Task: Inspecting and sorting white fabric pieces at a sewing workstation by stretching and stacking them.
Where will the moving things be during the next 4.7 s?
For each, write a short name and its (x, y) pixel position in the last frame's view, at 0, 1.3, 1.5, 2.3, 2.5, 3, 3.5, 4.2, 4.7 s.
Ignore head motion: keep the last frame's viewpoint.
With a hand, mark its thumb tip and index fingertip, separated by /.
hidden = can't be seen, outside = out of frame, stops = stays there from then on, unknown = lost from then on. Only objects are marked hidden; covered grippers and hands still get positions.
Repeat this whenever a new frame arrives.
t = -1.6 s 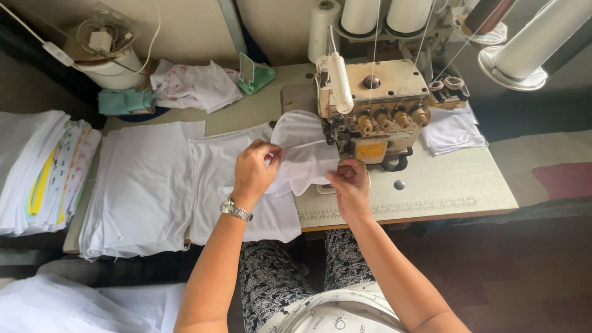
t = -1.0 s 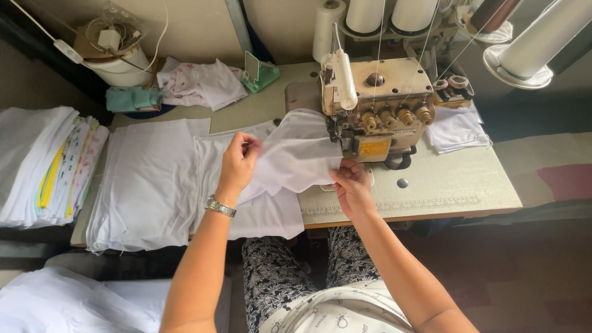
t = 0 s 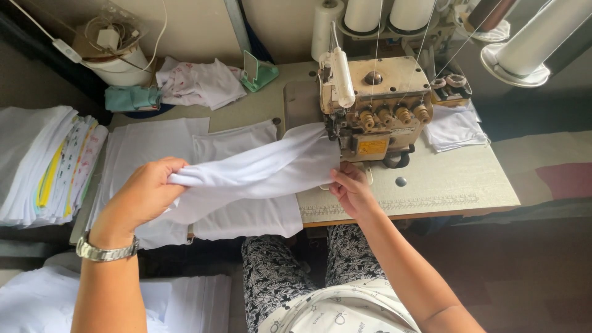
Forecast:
white fabric piece: (259, 171) (279, 160) (278, 162) (276, 158) (275, 158) (277, 160) (279, 160) (281, 158) (285, 153)
left hand: (178, 186)/(178, 195) (222, 171)/(223, 141) (228, 166)/(223, 144) (219, 148)/(223, 147) (215, 144)/(218, 142) (219, 144)/(225, 146) (223, 145)/(224, 151) (229, 146)/(224, 153) (234, 150)/(230, 155)
right hand: (332, 172)/(334, 170) (333, 179)/(333, 179) (333, 179)/(334, 179) (328, 175)/(330, 172) (326, 181)/(325, 182) (328, 184)/(329, 185) (329, 184)/(330, 185) (328, 180)/(329, 180) (327, 175)/(329, 176)

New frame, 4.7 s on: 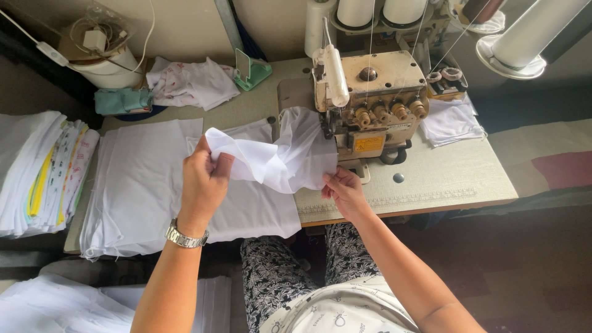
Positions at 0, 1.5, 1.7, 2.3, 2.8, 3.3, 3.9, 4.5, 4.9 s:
white fabric piece: (279, 155) (285, 157) (286, 157) (279, 162) (278, 163) (277, 162) (277, 164) (280, 165) (281, 167)
left hand: (225, 155)/(221, 160) (246, 155)/(253, 153) (247, 154)/(255, 151) (233, 154)/(228, 131) (229, 157)/(224, 153) (217, 148)/(214, 145) (221, 151)/(220, 155) (225, 151)/(224, 155) (231, 154)/(229, 150)

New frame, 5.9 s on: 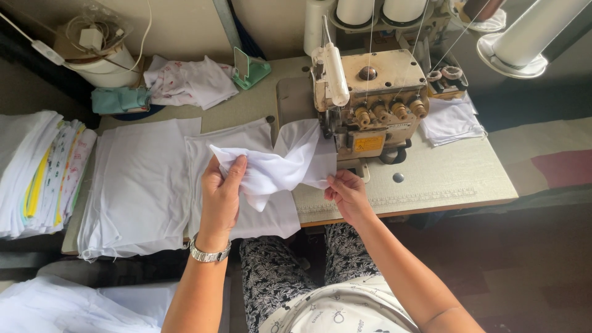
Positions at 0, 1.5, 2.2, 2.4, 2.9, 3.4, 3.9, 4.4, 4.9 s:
white fabric piece: (280, 166) (286, 169) (283, 169) (280, 169) (265, 162) (262, 168) (286, 204) (348, 214) (345, 202)
left hand: (245, 158)/(245, 151) (245, 163)/(244, 151) (239, 175)/(235, 161) (238, 181)/(232, 166) (236, 185)/(233, 178) (236, 200)/(230, 193) (272, 255)/(266, 243) (357, 268)/(349, 264) (341, 233)/(329, 205)
right hand: (328, 177)/(328, 177) (332, 171)/(331, 169) (316, 183)/(315, 168) (307, 184)/(305, 161) (301, 164)/(298, 141) (298, 154)/(294, 133) (310, 174)/(306, 149) (343, 146)/(341, 142) (341, 158)/(344, 146)

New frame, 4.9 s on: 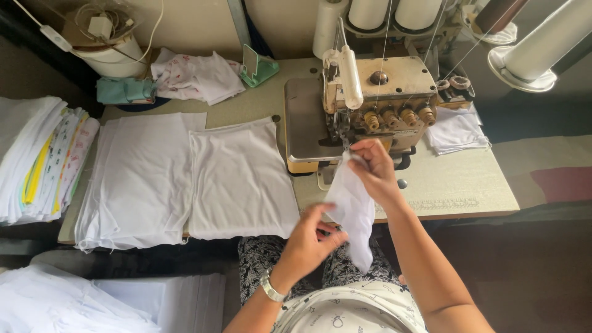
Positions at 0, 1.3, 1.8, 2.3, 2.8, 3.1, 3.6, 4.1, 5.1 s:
white fabric piece: (352, 205) (311, 225) (317, 231) (305, 226) (289, 253) (239, 276) (232, 192) (229, 174) (229, 174)
left hand: (348, 237)/(336, 208) (258, 212)/(244, 230) (254, 242)/(247, 243) (223, 234)/(215, 239) (195, 310)/(189, 306) (151, 278)/(149, 282) (239, 190)/(230, 167) (222, 219)/(224, 213) (120, 198)/(123, 205)
right hand: (350, 162)/(353, 149) (372, 207)/(375, 202) (392, 202)/(391, 203) (401, 189)/(395, 188) (399, 202)/(392, 199) (339, 203)/(336, 213) (244, 165)/(230, 150) (183, 208)/(174, 207) (186, 209)/(178, 208)

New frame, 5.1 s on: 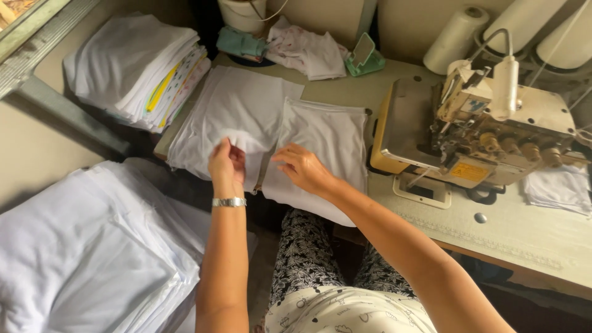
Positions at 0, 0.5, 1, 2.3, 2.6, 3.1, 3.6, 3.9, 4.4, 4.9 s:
white fabric piece: (233, 125) (326, 151) (361, 199) (453, 242) (460, 210) (387, 183) (385, 173) (379, 182) (370, 175) (380, 169)
left hand: (226, 137)/(225, 144) (391, 187)/(375, 192) (378, 171)/(376, 177) (379, 186)/(376, 177) (384, 166)/(374, 172) (471, 128)/(460, 141) (422, 138)/(426, 131) (421, 158)/(422, 158) (443, 178)/(435, 165) (439, 170)/(434, 133)
right hand: (280, 166)/(275, 162) (386, 186)/(390, 172) (410, 189)/(400, 189) outside/(583, 232) (578, 217)/(571, 221) (431, 215)/(418, 199) (427, 185)/(453, 154) (430, 185)/(453, 158) (442, 181)/(467, 156) (442, 177)/(470, 155)

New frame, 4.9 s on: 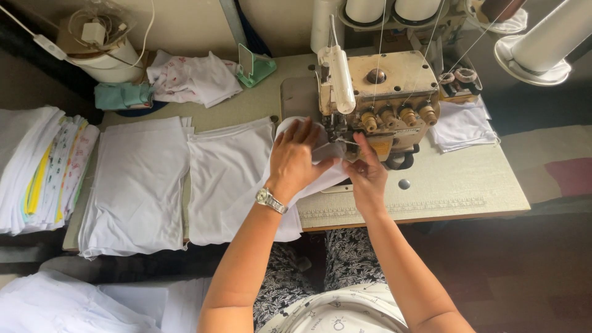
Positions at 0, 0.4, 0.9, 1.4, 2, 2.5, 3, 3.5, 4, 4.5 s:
white fabric piece: (294, 174) (296, 170) (299, 164) (294, 164) (278, 175) (265, 173) (269, 163) (265, 181) (266, 175) (272, 177)
left hand: (336, 161)/(319, 127) (331, 159)/(323, 123) (287, 167)/(285, 158) (262, 164)/(263, 157) (209, 191)/(211, 188) (183, 199)/(183, 190) (230, 144)/(206, 157) (199, 177)/(200, 164) (194, 199)/(198, 162) (208, 179)/(208, 171)
right hand: (346, 164)/(361, 135) (339, 168)/(356, 139) (335, 175)/(353, 155) (335, 179)/(342, 170) (342, 175)/(343, 174) (333, 180)/(335, 178) (328, 174)/(332, 177) (337, 184)/(342, 168) (328, 191)/(327, 192) (329, 194)/(327, 195)

